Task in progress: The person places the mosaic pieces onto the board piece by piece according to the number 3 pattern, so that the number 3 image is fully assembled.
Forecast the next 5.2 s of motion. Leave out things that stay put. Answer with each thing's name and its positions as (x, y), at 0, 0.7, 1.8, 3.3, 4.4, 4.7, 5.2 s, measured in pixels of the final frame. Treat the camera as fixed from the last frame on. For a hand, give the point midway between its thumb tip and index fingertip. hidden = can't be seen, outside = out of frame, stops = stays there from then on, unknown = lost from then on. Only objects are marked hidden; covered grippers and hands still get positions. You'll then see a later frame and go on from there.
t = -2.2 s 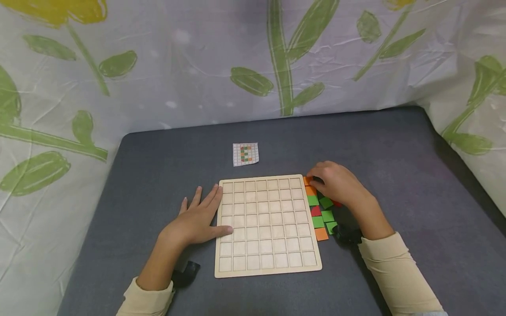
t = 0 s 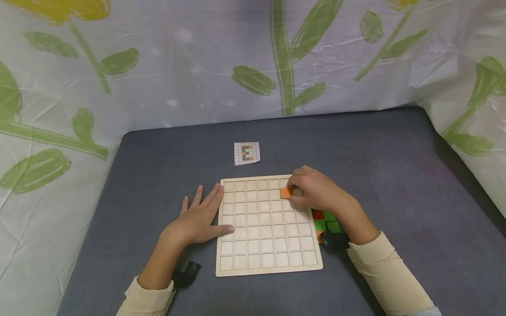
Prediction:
orange square tile: (285, 193) (276, 193) stops
green square tile: hidden hidden hidden (328, 199) (300, 197) (291, 197) (275, 197)
right hand: (286, 194) (277, 194) (305, 194) (326, 203) (300, 198) (291, 199) (276, 200)

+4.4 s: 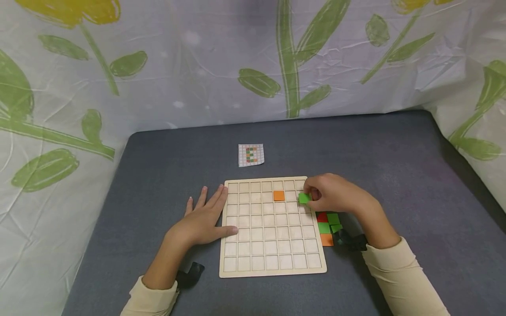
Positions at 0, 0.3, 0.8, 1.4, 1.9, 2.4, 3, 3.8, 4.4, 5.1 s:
green square tile: (304, 199) (295, 199) (279, 199) (265, 200) (264, 200) (266, 198) stops
right hand: (304, 201) (295, 201) (280, 201) (265, 202) stops

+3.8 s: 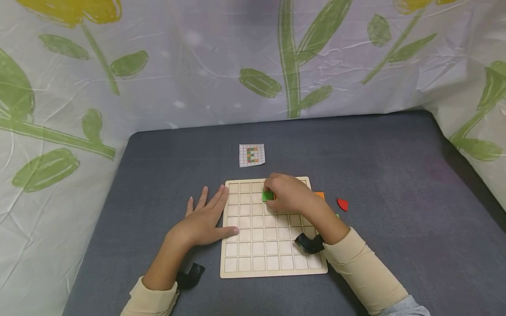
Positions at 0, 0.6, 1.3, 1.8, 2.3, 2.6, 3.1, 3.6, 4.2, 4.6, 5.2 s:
right hand: (265, 200) (264, 198) (266, 199) (267, 200) (273, 200) (279, 201) (306, 199) (333, 205) (333, 205) (329, 204) (334, 203)

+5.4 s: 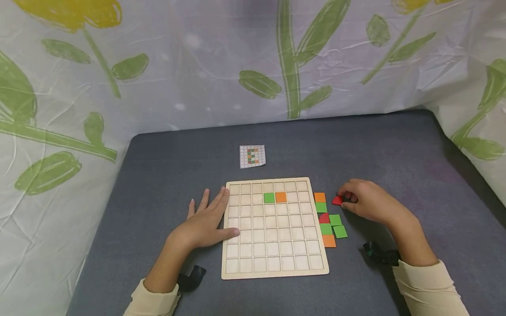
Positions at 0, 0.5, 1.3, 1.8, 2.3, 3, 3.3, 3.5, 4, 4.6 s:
red quarter-circle tile: (338, 201) (332, 199) (303, 197) (288, 198) (277, 198) (264, 199) (259, 200) stops
right hand: (335, 203) (329, 202) (303, 199) (288, 198) (277, 199) (262, 200) (258, 200) (257, 200) (257, 200) (256, 205)

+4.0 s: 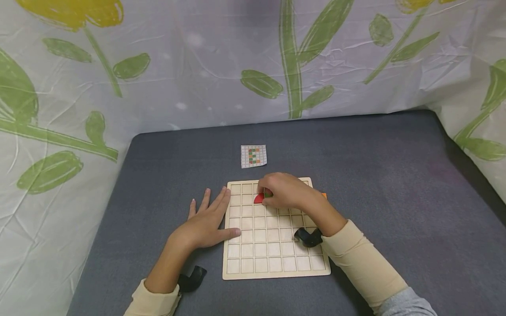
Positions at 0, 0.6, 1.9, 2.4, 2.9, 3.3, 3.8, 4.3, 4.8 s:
green square tile: (323, 207) (323, 207) hidden (322, 208) (323, 208) (331, 208) (346, 194) (341, 180) (338, 176)
right hand: (258, 200) (257, 205) (308, 216) (318, 212) (319, 210) (329, 210) (343, 197) (338, 181) (335, 178)

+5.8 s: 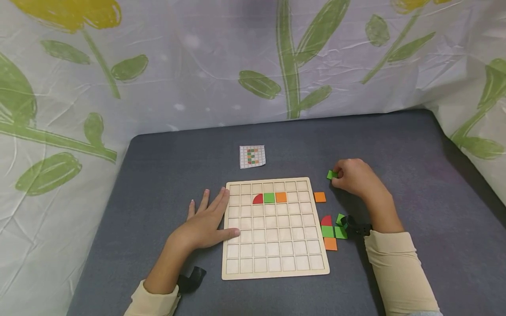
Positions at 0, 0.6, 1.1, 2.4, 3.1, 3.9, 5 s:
green square tile: (332, 176) (320, 177) (305, 184) (270, 206) (259, 211) stops
right hand: (329, 178) (317, 180) (303, 188) (273, 209) (262, 216) (264, 215) (273, 224)

